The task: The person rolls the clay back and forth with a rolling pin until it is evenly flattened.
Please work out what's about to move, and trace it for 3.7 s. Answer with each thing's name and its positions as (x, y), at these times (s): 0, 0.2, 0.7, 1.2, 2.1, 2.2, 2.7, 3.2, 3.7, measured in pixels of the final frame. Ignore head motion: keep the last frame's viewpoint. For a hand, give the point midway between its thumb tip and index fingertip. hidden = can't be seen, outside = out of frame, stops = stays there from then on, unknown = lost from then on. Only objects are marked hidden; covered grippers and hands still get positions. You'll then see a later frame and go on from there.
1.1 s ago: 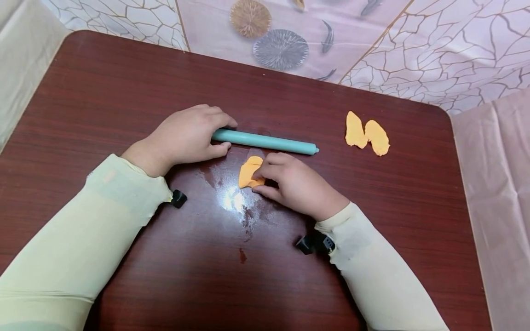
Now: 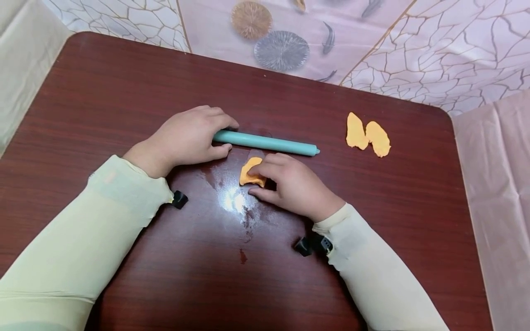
flattened orange clay piece: (251, 172) (251, 171) (256, 163) (269, 146) (400, 115) (402, 119) (406, 139) (405, 143) (403, 147)
right hand: (254, 184) (258, 182) (263, 164) (279, 145) (418, 115) (420, 118) (423, 140) (424, 149) (421, 157)

